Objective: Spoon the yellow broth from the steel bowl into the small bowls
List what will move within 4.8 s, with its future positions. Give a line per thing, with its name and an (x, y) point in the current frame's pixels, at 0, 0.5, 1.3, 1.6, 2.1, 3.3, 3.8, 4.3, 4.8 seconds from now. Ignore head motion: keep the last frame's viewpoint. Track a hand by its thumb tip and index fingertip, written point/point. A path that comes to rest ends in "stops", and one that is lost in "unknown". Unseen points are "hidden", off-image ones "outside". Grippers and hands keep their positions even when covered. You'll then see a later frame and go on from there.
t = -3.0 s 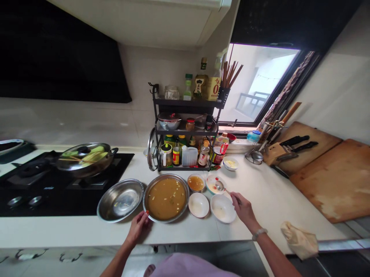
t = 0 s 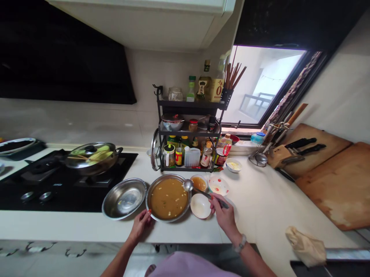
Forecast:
small steel ladle: (205, 194) (197, 190) (214, 191) (211, 191) (195, 192) (212, 191) (198, 190) (206, 190) (210, 191)
right hand: (213, 197)/(209, 195) (208, 203)/(201, 199) (222, 189)/(222, 191) (219, 190)/(219, 191) (205, 204)/(199, 199) (221, 190)/(220, 191) (206, 197)/(203, 193) (212, 197)/(210, 193) (214, 192)/(213, 191)

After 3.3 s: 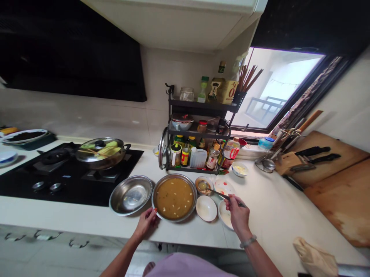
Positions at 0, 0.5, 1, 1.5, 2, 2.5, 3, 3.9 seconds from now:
small steel ladle: (220, 194) (207, 192) (215, 193) (218, 194) (219, 193) (205, 190) (216, 193) (221, 192)
right hand: (230, 194)/(229, 195) (216, 200)/(212, 196) (221, 200)/(218, 196) (222, 195)/(221, 195) (228, 193)/(227, 194) (214, 200)/(210, 196) (220, 199)/(219, 197) (231, 193)/(229, 195)

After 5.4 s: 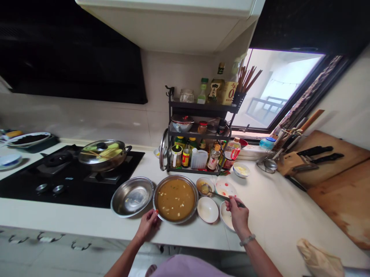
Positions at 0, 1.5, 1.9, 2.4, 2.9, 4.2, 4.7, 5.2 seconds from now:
small steel ladle: (221, 195) (217, 196) (222, 195) (211, 194) (215, 190) (214, 194) (211, 190) (218, 193)
right hand: (230, 195)/(229, 197) (224, 200)/(223, 198) (232, 195)/(231, 196) (221, 198)/(218, 196) (222, 201)/(219, 196) (223, 196)/(221, 194) (221, 200)/(216, 196) (222, 199)/(220, 197)

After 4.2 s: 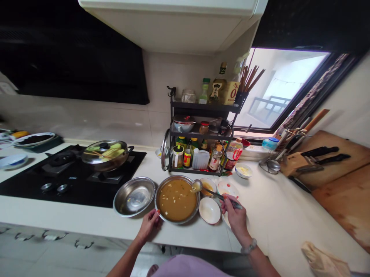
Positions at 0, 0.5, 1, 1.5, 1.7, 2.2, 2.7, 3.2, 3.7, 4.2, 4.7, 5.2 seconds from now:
small steel ladle: (216, 195) (214, 191) (220, 194) (224, 196) (225, 195) (217, 195) (209, 193) (220, 196) (223, 196) (218, 194) (210, 192) (220, 195)
right hand: (226, 197)/(223, 195) (223, 201)/(218, 197) (224, 200)/(222, 198) (232, 196)/(231, 197) (233, 195)/(232, 197) (226, 195)/(224, 195) (218, 205)/(214, 200) (226, 199)/(225, 198) (233, 196)/(232, 197) (228, 195)/(226, 195) (220, 205)/(215, 200) (225, 200)/(224, 198)

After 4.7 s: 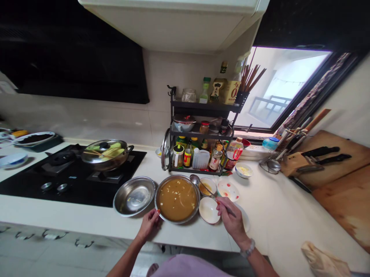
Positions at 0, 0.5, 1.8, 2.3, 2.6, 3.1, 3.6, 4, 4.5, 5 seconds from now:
small steel ladle: (210, 192) (220, 195) (212, 196) (214, 190) (219, 194) (223, 196) (223, 194) (210, 195) (219, 192) (219, 192)
right hand: (220, 205)/(215, 200) (225, 200)/(224, 197) (221, 199)/(219, 196) (222, 201)/(218, 196) (224, 199)/(222, 197) (232, 196)/(231, 198) (232, 195)/(231, 195) (220, 203)/(216, 199) (226, 198)/(224, 195) (223, 200)/(222, 198)

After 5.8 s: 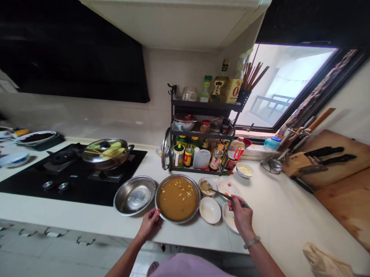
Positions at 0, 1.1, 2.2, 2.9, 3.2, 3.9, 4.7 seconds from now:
small steel ladle: (223, 194) (220, 193) (221, 193) (220, 192) (219, 196) (223, 194) (215, 191)
right hand: (233, 195)/(231, 196) (226, 200)/(223, 197) (231, 194)/(229, 194) (226, 199)/(223, 195) (224, 202)/(223, 200) (232, 194)/(231, 194) (223, 203)/(219, 198)

